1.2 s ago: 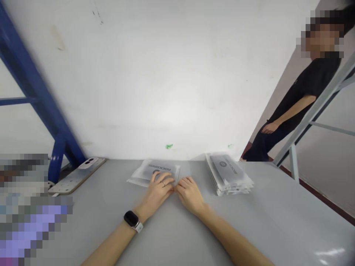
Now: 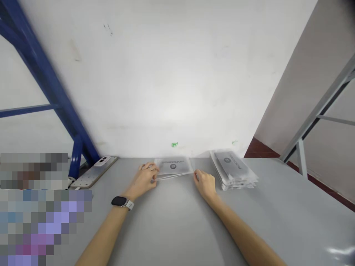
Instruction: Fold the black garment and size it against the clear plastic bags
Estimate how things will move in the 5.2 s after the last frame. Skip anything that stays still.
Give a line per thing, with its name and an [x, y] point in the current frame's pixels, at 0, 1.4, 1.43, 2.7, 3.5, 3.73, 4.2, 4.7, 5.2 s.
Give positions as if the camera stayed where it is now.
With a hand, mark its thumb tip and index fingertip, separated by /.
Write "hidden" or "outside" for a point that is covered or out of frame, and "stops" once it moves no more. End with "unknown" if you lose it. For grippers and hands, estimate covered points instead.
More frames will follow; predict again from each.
frosted plastic zip bag: [173, 167] [178, 168] [178, 168] [182, 179] [174, 189] [171, 188] [133, 180] [129, 175] [123, 173]
black garment: hidden hidden hidden hidden [192, 192] [191, 193] [193, 184] [192, 180] [191, 180]
left hand: [153, 180]/[154, 182] [179, 187]/[180, 191] [179, 187]/[180, 191] [172, 174]/[175, 174] [175, 184]/[179, 173] [170, 183]/[173, 173] [132, 175]/[133, 167] [141, 179]/[142, 169] [131, 176]/[135, 165]
right hand: [197, 175]/[196, 177] [182, 184]/[177, 178] [182, 185]/[177, 178] [182, 184]/[176, 177] [196, 199]/[185, 190] [199, 203]/[183, 195] [194, 191]/[191, 188] [193, 197]/[188, 180] [196, 178]/[200, 177]

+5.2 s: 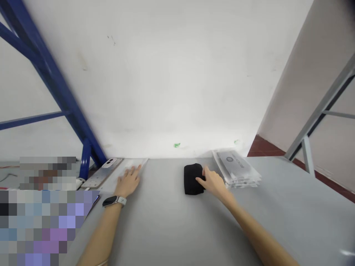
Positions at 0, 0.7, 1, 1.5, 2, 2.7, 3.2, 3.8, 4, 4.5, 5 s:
black garment: [194, 179] [191, 183] [193, 182] [193, 182] [186, 186] [173, 192] [182, 215] [178, 181] stops
left hand: [136, 176]/[139, 165] [149, 172]/[148, 163] [152, 173]/[152, 164] [159, 173]/[158, 164] [155, 164]/[162, 166] [157, 176]/[151, 179] [162, 204]/[163, 206] [169, 196]/[170, 177] [168, 196]/[169, 177] [168, 189]/[168, 174] [174, 184]/[175, 165]
right hand: [199, 178]/[203, 176] [194, 173]/[196, 167] [200, 178]/[198, 169] [206, 177]/[203, 173] [179, 171]/[173, 160] [201, 167]/[198, 168] [204, 183]/[203, 187] [188, 183]/[190, 171] [189, 182]/[190, 170] [210, 170]/[203, 154] [229, 165]/[219, 159]

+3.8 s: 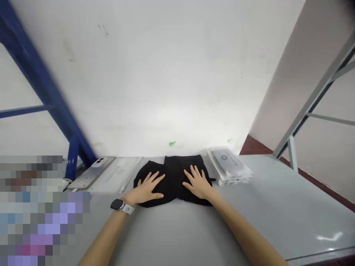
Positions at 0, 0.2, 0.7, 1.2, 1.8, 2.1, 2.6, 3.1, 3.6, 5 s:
frosted plastic zip bag: [229, 162] [229, 162] [229, 162] [223, 159] [165, 168] [165, 171] [160, 175] [174, 166] [178, 165] [178, 172]
left hand: [164, 195]/[165, 176] [163, 195]/[164, 176] [163, 188]/[163, 173] [169, 183]/[170, 164] [152, 172]/[164, 166] [152, 173]/[163, 167] [180, 184]/[183, 182] [168, 173]/[171, 175] [159, 169]/[161, 170] [178, 186]/[182, 188]
right hand: [183, 182]/[185, 170] [184, 180]/[185, 169] [205, 168]/[198, 153] [222, 163]/[213, 157] [187, 174]/[184, 175] [187, 174]/[186, 177] [183, 181]/[183, 187] [198, 167]/[196, 169] [200, 167]/[197, 166] [192, 179]/[187, 174]

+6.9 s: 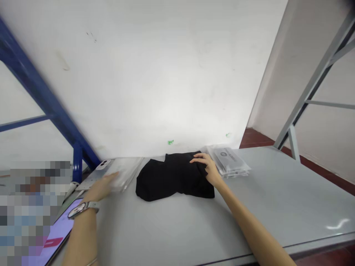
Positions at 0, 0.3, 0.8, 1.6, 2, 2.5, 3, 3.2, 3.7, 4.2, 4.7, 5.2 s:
black garment: [192, 169] [191, 169] [182, 177] [186, 177] [183, 179] [180, 177] [173, 181] [171, 169] [165, 157] [171, 180] [174, 177] [175, 177]
left hand: [109, 187]/[119, 174] [104, 184]/[120, 166] [169, 174]/[174, 167] [173, 171]/[176, 162] [166, 166]/[165, 162] [156, 175]/[158, 169] [152, 169]/[152, 172] [145, 158]/[145, 160] [132, 167]/[134, 166] [158, 178]/[161, 169] [168, 178]/[167, 167] [168, 177]/[168, 166]
right hand: [203, 168]/[191, 163] [205, 168]/[190, 164] [207, 163]/[193, 167] [190, 172]/[183, 157] [188, 172]/[184, 165] [198, 166]/[193, 159] [202, 166]/[198, 168] [200, 148]/[197, 148] [208, 156]/[203, 159] [188, 174]/[185, 163] [185, 174]/[184, 163] [220, 162]/[215, 159]

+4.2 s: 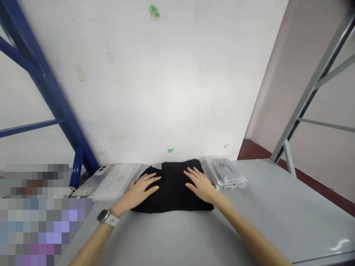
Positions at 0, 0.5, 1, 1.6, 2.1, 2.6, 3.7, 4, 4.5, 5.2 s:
frosted plastic zip bag: [226, 170] [226, 170] [227, 170] [177, 179] [169, 175] [168, 177] [176, 171] [177, 172] [177, 172] [177, 176]
left hand: [158, 186]/[161, 177] [167, 186]/[166, 175] [167, 185]/[167, 174] [160, 182]/[173, 169] [149, 180]/[163, 171] [169, 187]/[174, 180] [165, 179]/[166, 182] [165, 179]/[166, 182] [157, 183]/[158, 187] [161, 187]/[160, 190]
right hand: [187, 184]/[185, 171] [184, 183]/[184, 172] [219, 172]/[214, 169] [184, 187]/[174, 185] [187, 183]/[188, 185] [182, 189]/[182, 190] [199, 173]/[199, 176] [202, 172]/[200, 175] [203, 171]/[202, 174] [188, 185]/[185, 186]

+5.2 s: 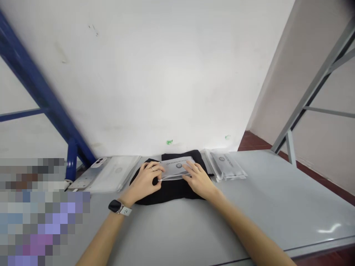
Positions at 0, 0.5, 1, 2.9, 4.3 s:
frosted plastic zip bag: [176, 168] [184, 168] [179, 173] [115, 172] [115, 172]
black garment: hidden hidden hidden [190, 171] [185, 176]
left hand: [159, 179]/[159, 183] [172, 181]/[175, 185] [168, 180]/[176, 167] [94, 182]/[97, 167] [179, 188]/[177, 182]
right hand: [188, 177]/[185, 178] [189, 173]/[185, 174] [188, 176]/[185, 172] [203, 166]/[191, 165] [201, 174]/[205, 176]

